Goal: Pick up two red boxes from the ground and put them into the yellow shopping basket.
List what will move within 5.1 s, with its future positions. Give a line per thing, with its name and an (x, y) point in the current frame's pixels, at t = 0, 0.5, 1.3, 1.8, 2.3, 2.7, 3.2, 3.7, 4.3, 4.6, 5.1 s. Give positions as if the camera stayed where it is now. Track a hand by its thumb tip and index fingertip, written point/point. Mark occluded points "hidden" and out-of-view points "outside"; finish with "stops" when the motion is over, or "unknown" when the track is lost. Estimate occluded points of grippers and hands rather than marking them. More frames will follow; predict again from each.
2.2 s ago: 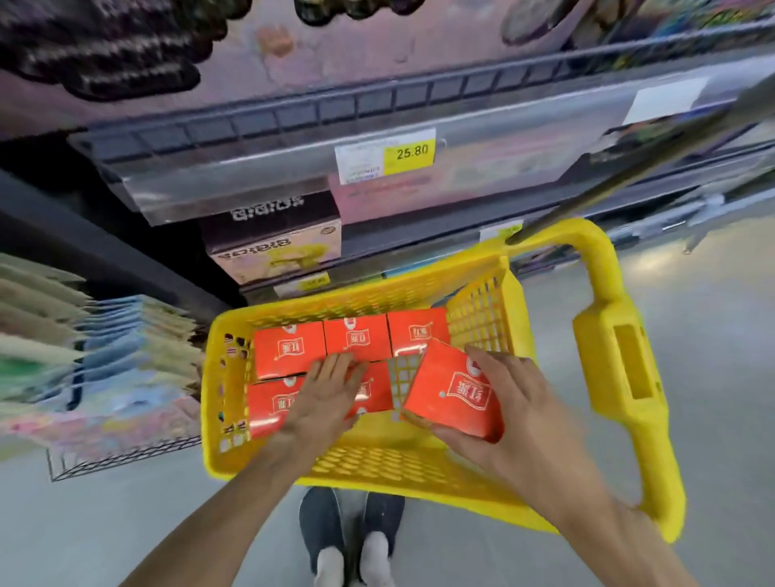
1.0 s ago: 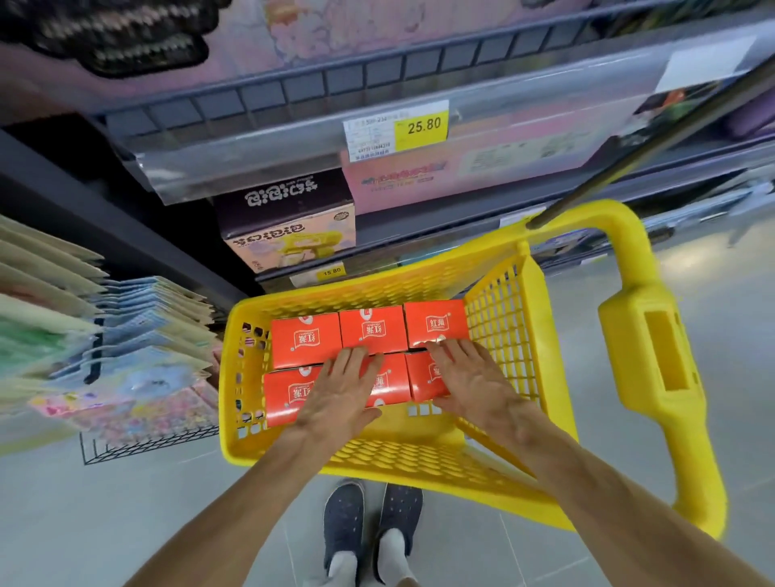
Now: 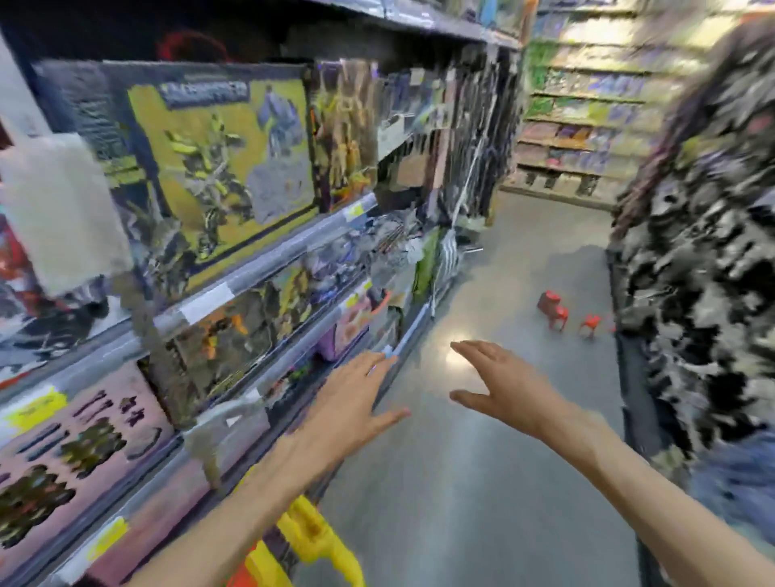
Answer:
red box: (549, 303) (549, 303) (549, 303) (549, 303) (549, 303) (549, 303) (549, 303) (550, 301) (551, 292) (555, 284) (589, 253)
red box: (558, 318) (558, 318) (558, 318) (558, 318) (558, 318) (558, 318) (558, 318) (558, 318) (557, 317) (556, 318) (600, 273)
left hand: (411, 408)/(393, 360) (568, 268)/(555, 237) (570, 183)/(570, 170) (573, 168)/(574, 158) (590, 180)/(598, 172) (601, 198)/(607, 196) (569, 266)/(578, 264) (548, 295)/(559, 294) (552, 288)/(561, 284) (557, 280)/(565, 277) (589, 247)/(601, 245)
right hand: (452, 392)/(456, 343) (624, 259)/(629, 228) (604, 178)/(617, 162) (599, 166)/(610, 154) (611, 176)/(628, 167) (615, 204)/(631, 200) (589, 262)/(600, 265) (566, 298)/(576, 302) (555, 305)/(569, 309) (553, 306)/(568, 310) (597, 259)/(615, 262)

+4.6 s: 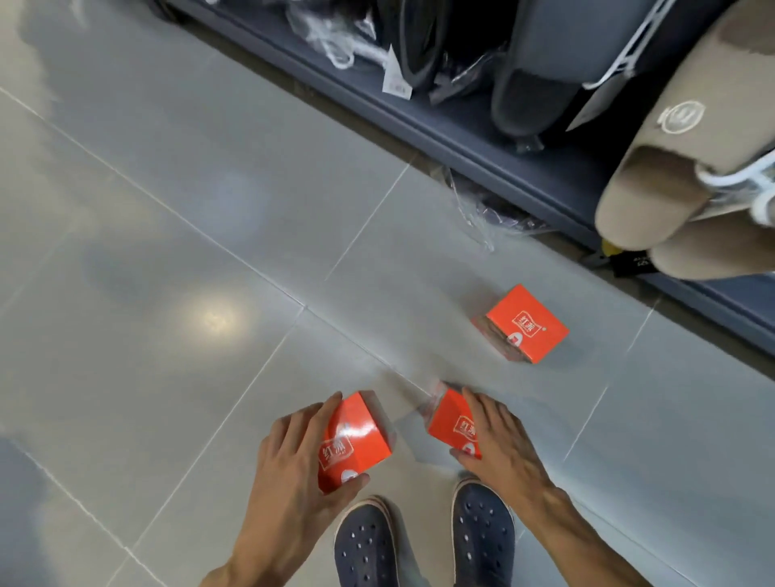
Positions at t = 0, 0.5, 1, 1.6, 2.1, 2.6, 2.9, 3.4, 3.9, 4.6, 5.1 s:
red box: (351, 441) (520, 557) hidden hidden hidden hidden hidden hidden hidden hidden hidden
red box: (457, 421) outside hidden hidden hidden hidden hidden hidden hidden hidden hidden
right hand: (447, 462)/(468, 391) outside unknown

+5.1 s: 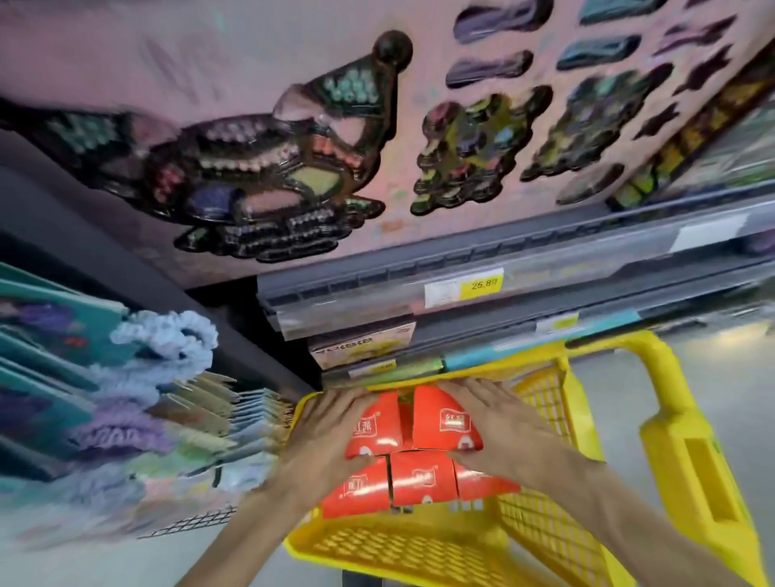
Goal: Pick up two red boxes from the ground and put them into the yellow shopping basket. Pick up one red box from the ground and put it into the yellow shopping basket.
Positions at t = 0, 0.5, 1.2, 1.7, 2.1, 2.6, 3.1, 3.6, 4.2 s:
red box: (444, 419) (427, 417) hidden hidden hidden hidden hidden hidden hidden
right hand: (446, 454)/(438, 375) (429, 443)/(417, 373) unknown

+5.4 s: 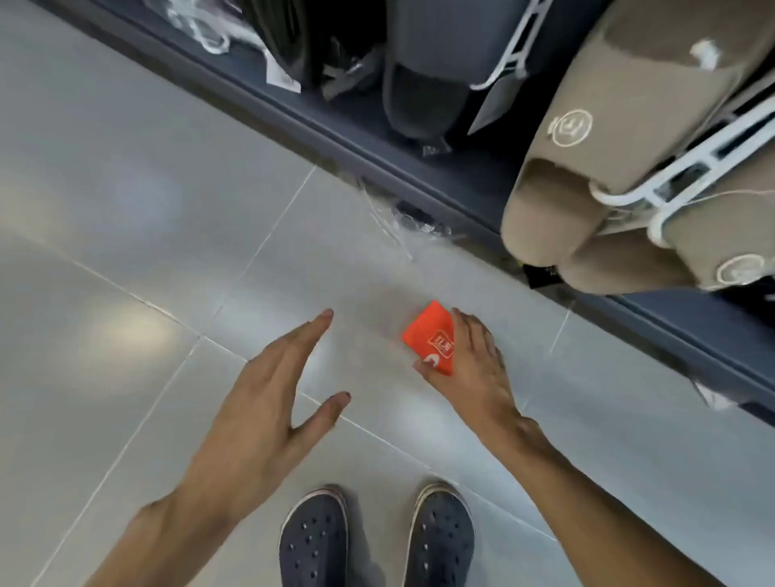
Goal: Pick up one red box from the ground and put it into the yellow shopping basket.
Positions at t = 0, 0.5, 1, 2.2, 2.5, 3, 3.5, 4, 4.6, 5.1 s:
red box: (431, 338) (455, 336) hidden hidden hidden hidden hidden hidden hidden hidden
left hand: (344, 398)/(329, 317) (326, 389)/(318, 285) unknown
right hand: (416, 364)/(457, 311) (438, 370)/(497, 295) unknown

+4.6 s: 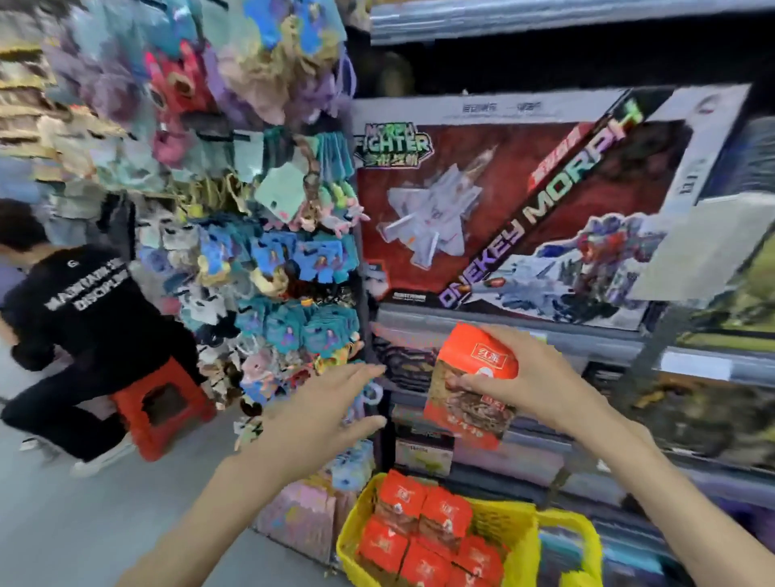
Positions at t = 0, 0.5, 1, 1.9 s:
red box: (473, 384) (499, 426) (482, 490) (482, 530)
left hand: (383, 416)/(384, 362) (439, 424)/(444, 396) (414, 484)/(423, 458) (412, 501)/(420, 478)
right hand: (460, 382)/(477, 324) (487, 427)/(513, 390) (468, 503)/(488, 471) (475, 549)/(483, 506)

